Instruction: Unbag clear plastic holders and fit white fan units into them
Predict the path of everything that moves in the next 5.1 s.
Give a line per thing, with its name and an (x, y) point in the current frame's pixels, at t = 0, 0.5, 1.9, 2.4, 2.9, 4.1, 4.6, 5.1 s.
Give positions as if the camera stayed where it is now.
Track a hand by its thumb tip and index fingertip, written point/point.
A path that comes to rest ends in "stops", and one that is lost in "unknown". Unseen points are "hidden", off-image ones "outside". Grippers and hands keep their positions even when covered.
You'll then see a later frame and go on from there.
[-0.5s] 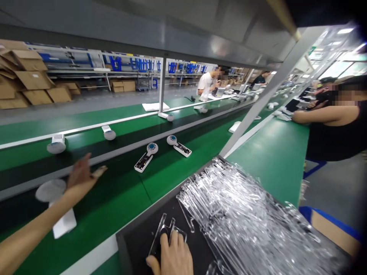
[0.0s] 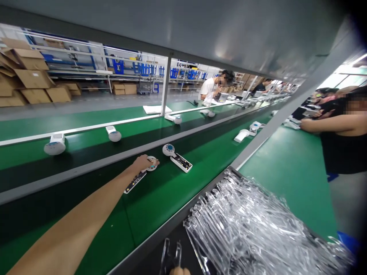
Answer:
white handheld fan unit: (143, 172) (100, 252) outside outside stops
white handheld fan unit: (177, 157) (177, 157) (177, 157) (177, 157) (130, 195) hidden hidden hidden
clear plastic holder: outside (169, 264) outside hidden hidden hidden hidden hidden
clear plastic holder: hidden hidden outside outside (166, 257) hidden hidden hidden
left hand: (159, 164)/(152, 159) (121, 186)/(123, 180) outside (82, 190)/(63, 175) (133, 171)/(124, 166) unknown

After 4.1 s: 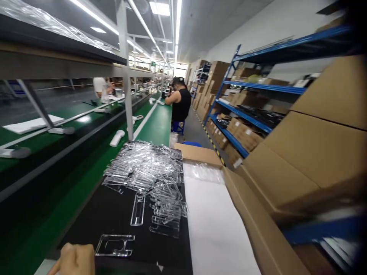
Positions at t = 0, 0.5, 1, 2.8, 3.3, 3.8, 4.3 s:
bunch of bagged clear holders: (204, 173) (204, 173) (201, 173) outside hidden outside hidden
right hand: (63, 237)/(43, 268) (191, 206)/(185, 211) (216, 175)/(218, 173) (211, 247)/(202, 241) outside outside outside

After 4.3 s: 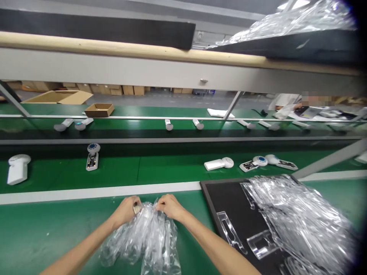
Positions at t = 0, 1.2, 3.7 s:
bunch of bagged clear holders: (143, 237) (116, 244) (97, 260)
left hand: (138, 209)/(139, 210) (61, 223)/(50, 236) (93, 220)/(88, 228)
right hand: (159, 207)/(157, 213) (162, 234)/(159, 230) (180, 232)/(171, 241)

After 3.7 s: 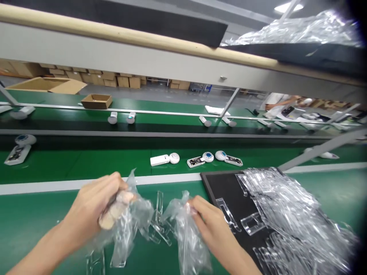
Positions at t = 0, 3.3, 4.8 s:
white handheld fan unit: (165, 160) (111, 157) (86, 175)
clear plastic holder: hidden (145, 206) (98, 187)
left hand: (124, 200)/(120, 207) (117, 152)/(117, 145) (89, 169)/(92, 168)
right hand: (196, 211)/(188, 219) (136, 207)/(140, 190) (122, 182)/(115, 190)

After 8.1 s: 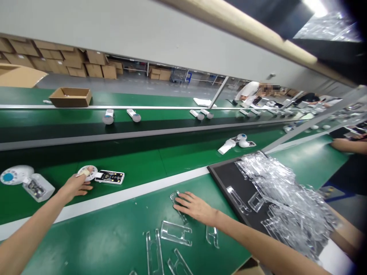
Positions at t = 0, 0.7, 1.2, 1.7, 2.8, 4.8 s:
white handheld fan unit: (100, 176) (133, 191) (118, 209) (94, 272) (137, 176) (137, 176)
white handheld fan unit: (227, 145) (227, 145) (227, 145) (227, 145) (227, 145) (165, 154)
clear plastic holder: (179, 205) (141, 193) (138, 206) (140, 228) (153, 165) hidden
clear plastic holder: (212, 235) (212, 235) (212, 235) (212, 235) (212, 221) (162, 161)
left hand: (92, 170)/(82, 174) (137, 174)/(131, 170) (137, 200)/(140, 192) (129, 234)/(130, 216) unknown
right hand: (190, 209)/(173, 208) (140, 202)/(144, 181) (138, 220)/(143, 194) (171, 212)/(154, 221) (215, 236)/(210, 237) (249, 200)/(235, 195)

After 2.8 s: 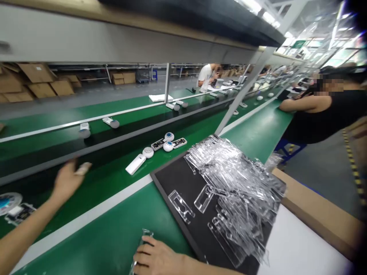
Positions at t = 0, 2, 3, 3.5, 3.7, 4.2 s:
white handheld fan unit: (139, 160) (50, 189) outside stops
white handheld fan unit: (162, 141) (162, 141) (101, 155) (48, 176) (13, 203) outside
clear plastic holder: (142, 248) (58, 196) outside stops
clear plastic holder: (181, 206) (180, 207) (121, 175) (104, 183) (93, 198) (51, 216)
right hand: (140, 273)/outside (185, 202)/(168, 203) (121, 178)/(124, 162) (105, 192)/(105, 170) (91, 202)/(90, 181) (74, 223)/(67, 227)

